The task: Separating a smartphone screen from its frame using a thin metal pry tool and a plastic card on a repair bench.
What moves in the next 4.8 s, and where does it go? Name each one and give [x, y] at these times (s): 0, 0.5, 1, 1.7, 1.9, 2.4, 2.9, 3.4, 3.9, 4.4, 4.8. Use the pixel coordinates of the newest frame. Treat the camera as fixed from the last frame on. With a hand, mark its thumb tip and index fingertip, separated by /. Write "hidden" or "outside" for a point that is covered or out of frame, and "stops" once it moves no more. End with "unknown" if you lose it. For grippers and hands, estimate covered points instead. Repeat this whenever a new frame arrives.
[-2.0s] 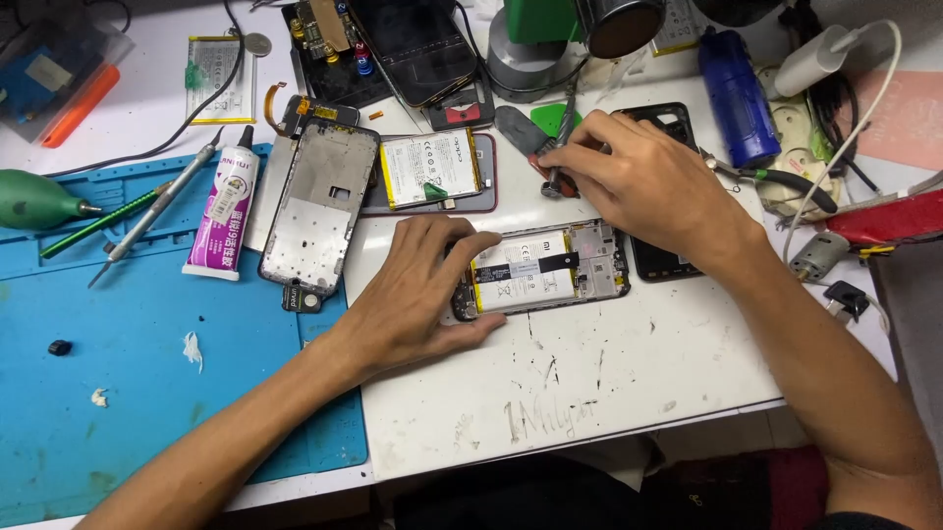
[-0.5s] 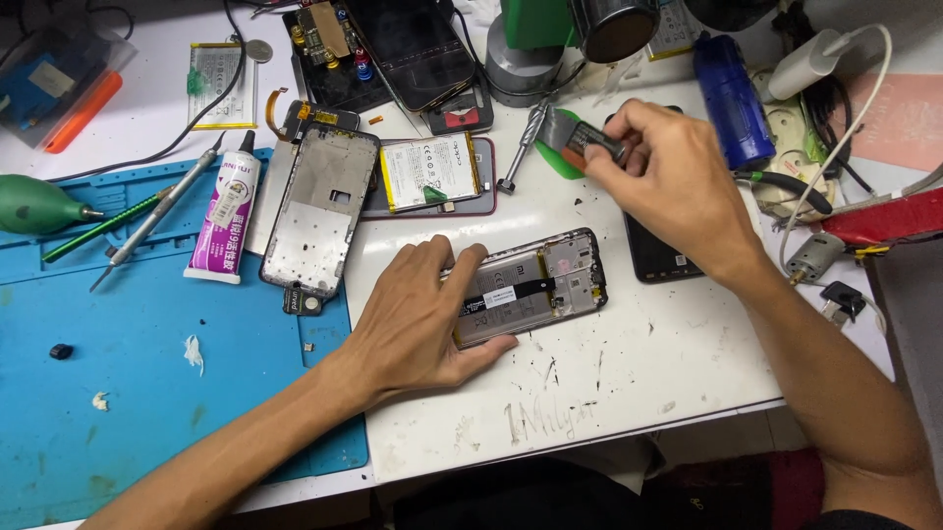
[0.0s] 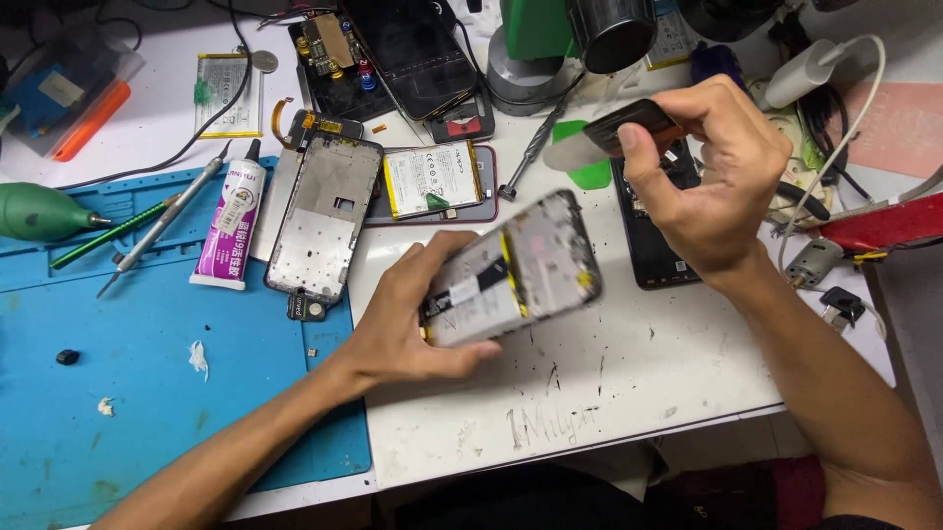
black smartphone with open back: [508, 272] [449, 246] [450, 283] [462, 298] [460, 297] [456, 296] stops
metal pry tool with black and orange label: [616, 134] [583, 151] [582, 160] [598, 197] [595, 205] [586, 207] [581, 224] [597, 174] [604, 189] [597, 213] [589, 216]
left hand: [489, 353]/[484, 252] [391, 252]/[491, 265] [426, 232]/[502, 268] [452, 248]/[507, 233] [452, 251]/[500, 221] [450, 239]/[488, 190] [457, 240]/[490, 196] [457, 248]/[486, 191] [461, 249]/[503, 200] [453, 241]/[497, 190] [453, 241]/[494, 190]
right hand: [629, 119]/[647, 119] [574, 139]/[586, 142] [552, 201]/[557, 163] [534, 221]/[536, 204] [528, 223]/[535, 207] [516, 220]/[519, 202] [510, 218]/[508, 208] [522, 223]/[517, 217] [526, 226]/[525, 225] [523, 218]/[521, 205] [518, 217]/[516, 208]

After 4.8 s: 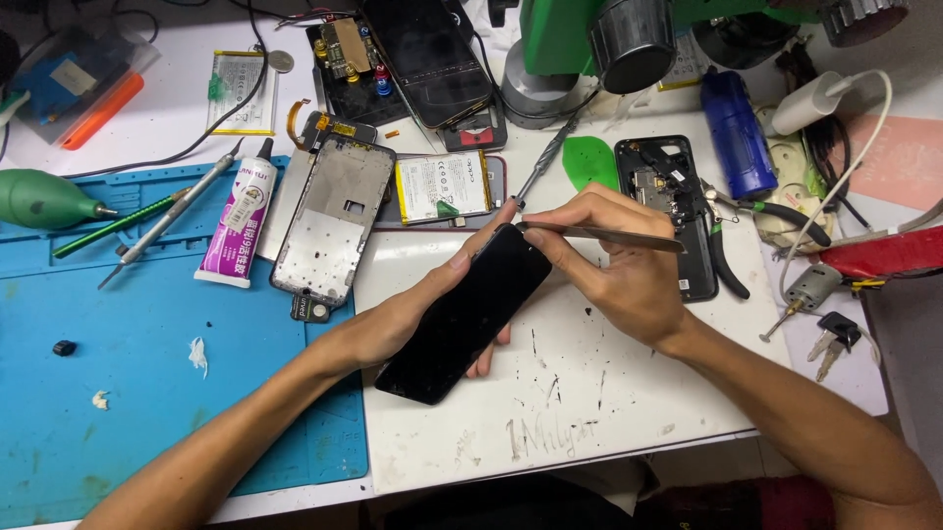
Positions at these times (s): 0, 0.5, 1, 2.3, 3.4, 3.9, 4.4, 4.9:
metal pry tool with black and orange label: [604, 236] [585, 251] [617, 200] [720, 165] [588, 287] [577, 310] [560, 339] [591, 300]
left hand: [471, 254]/[509, 203] [481, 258]/[503, 198] [514, 262]/[538, 250] [478, 277]/[535, 260] [473, 280]/[527, 258] [477, 299]/[535, 269] [464, 329]/[539, 269] [462, 327]/[533, 258]
right hand: [533, 232]/[532, 223] [523, 231]/[519, 227] [543, 240]/[537, 230] [616, 175]/[617, 166] [526, 293]/[510, 279] [521, 296]/[504, 282] [508, 301]/[501, 281] [547, 269]/[532, 255]

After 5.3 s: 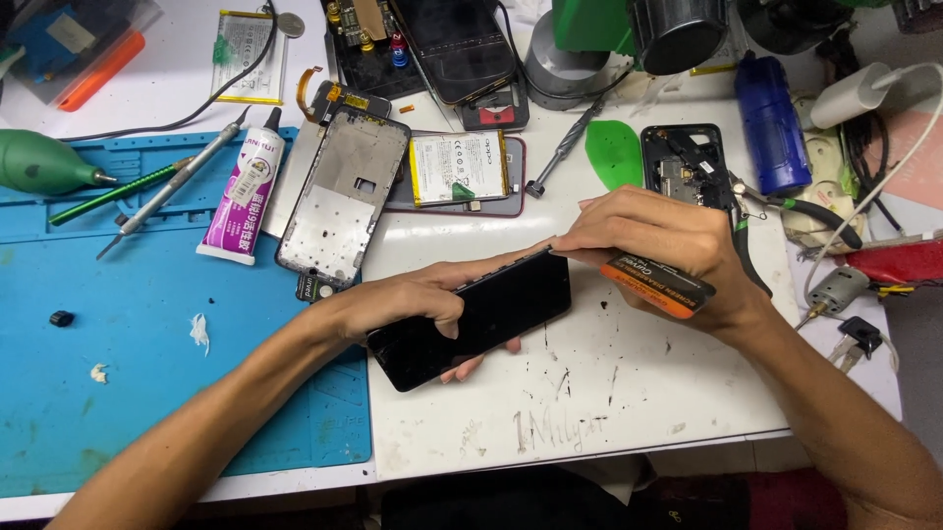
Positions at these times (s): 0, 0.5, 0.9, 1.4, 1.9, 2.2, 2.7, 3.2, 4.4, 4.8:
black smartphone with open back: [470, 319] [467, 324] [466, 330] [471, 309] [475, 298] [477, 318] [482, 325] [473, 311] [458, 313] [464, 308]
metal pry tool with black and orange label: [637, 275] [624, 289] [587, 326] [648, 206] [681, 200] [622, 215] [589, 261] [760, 110] [652, 270] [590, 265]
white phone battery with yellow edges: hidden hidden hidden hidden hidden hidden hidden [709, 190] [689, 169] [689, 169]
left hand: [453, 332]/[550, 255] [454, 336]/[548, 259] [455, 342]/[551, 305] [464, 332]/[547, 221] [490, 303]/[531, 211] [473, 339]/[532, 249] [455, 348]/[529, 252] [472, 320]/[535, 223] [469, 221]/[540, 221] [487, 215]/[553, 230]
right hand: [576, 246]/[558, 245] [555, 274]/[545, 261] [518, 303]/[509, 289] [567, 212]/[564, 196] [591, 199]/[592, 189] [561, 263]/[536, 253] [528, 302]/[517, 298] [695, 129]/[691, 140] [602, 202]/[596, 197] [590, 201]/[593, 196]

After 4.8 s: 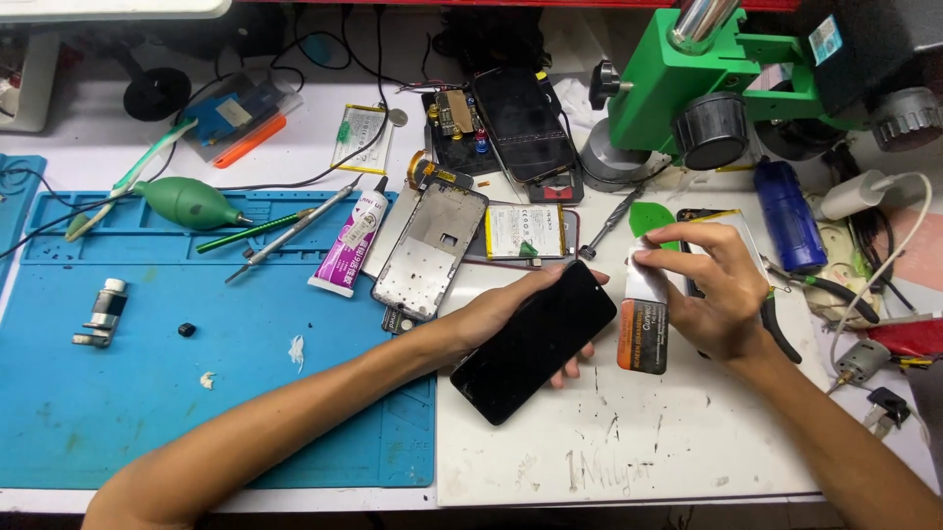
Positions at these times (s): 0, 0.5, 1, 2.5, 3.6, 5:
metal pry tool with black and orange label: [644, 312] [683, 293] [690, 265] [680, 285] [673, 287] [699, 301]
left hand: [562, 265]/[609, 283] [552, 266]/[604, 287] [554, 275]/[588, 316] [560, 268]/[601, 253] [564, 267]/[588, 235] [587, 304]/[627, 272]
right hand: [644, 261]/[647, 256] [649, 234]/[648, 243] [620, 264]/[626, 251] [616, 274]/[617, 261] [611, 276]/[613, 265] [637, 299]/[627, 299]

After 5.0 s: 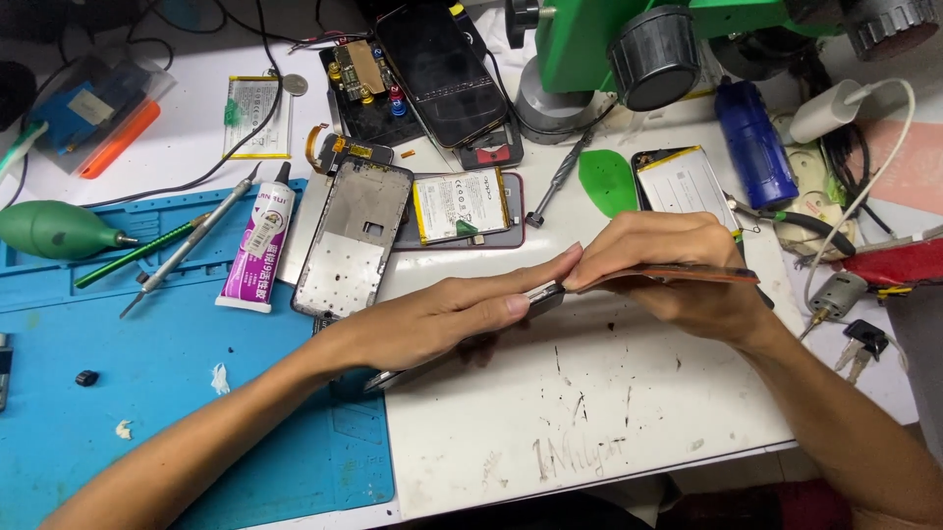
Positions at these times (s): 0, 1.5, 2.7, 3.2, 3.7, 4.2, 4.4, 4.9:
black smartphone with open back: [469, 336] [453, 329] [475, 321] [508, 295] [515, 290] [518, 289] [522, 292] [511, 284]
metal pry tool with black and orange label: [660, 275] [540, 313] [632, 253] [632, 255] [621, 259] [622, 272] [627, 276] [614, 272]
left hand: [524, 307]/[574, 252] [484, 268]/[549, 240] [484, 275]/[528, 233] [496, 293]/[487, 215] [499, 286]/[508, 216] [502, 284]/[508, 219] [504, 287]/[510, 221] [492, 279]/[502, 233]
right hand: [591, 278]/[577, 284] [572, 258]/[568, 248] [560, 267]/[566, 257] [561, 255]/[568, 245] [557, 263]/[558, 258] [561, 268]/[566, 269] [570, 277]/[575, 281] [555, 262]/[565, 267]

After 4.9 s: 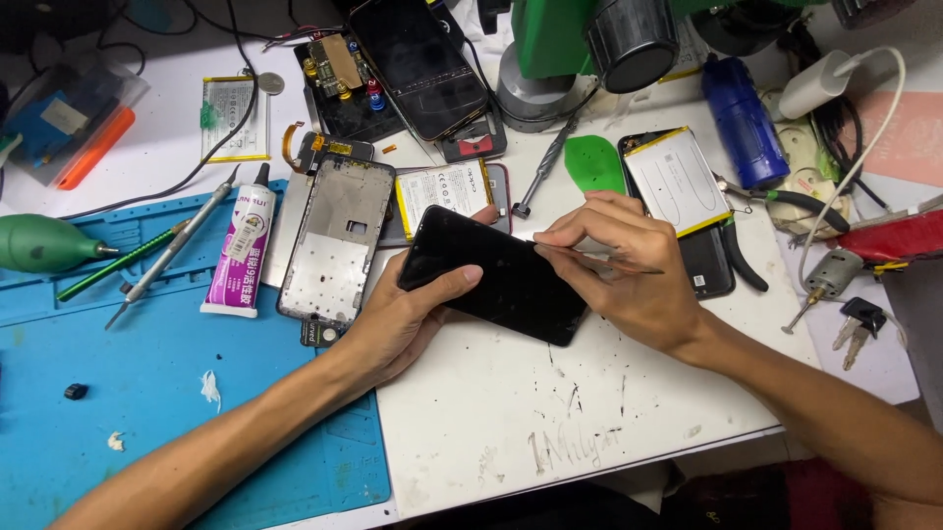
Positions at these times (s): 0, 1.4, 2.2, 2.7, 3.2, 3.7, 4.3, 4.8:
black smartphone with open back: [497, 275] [514, 292] [516, 306] [513, 302] [504, 295] [503, 294] [512, 305] [520, 310]
metal pry tool with black and orange label: [600, 259] [570, 241] [605, 286] [665, 333] [593, 281] [550, 239] [571, 254] [592, 202]
left hand: [476, 271]/[487, 224] [501, 282]/[487, 188] [498, 291]/[486, 198] [498, 291]/[481, 192] [489, 286]/[474, 186] [485, 284]/[474, 185] [498, 294]/[490, 195] [502, 305]/[505, 204]
right hand: [540, 251]/[550, 255] [511, 234]/[507, 228] [547, 278]/[548, 278] [601, 311]/[604, 313] [534, 258]/[537, 264] [491, 234]/[497, 240] [507, 245]/[513, 255] [515, 245]/[518, 247]

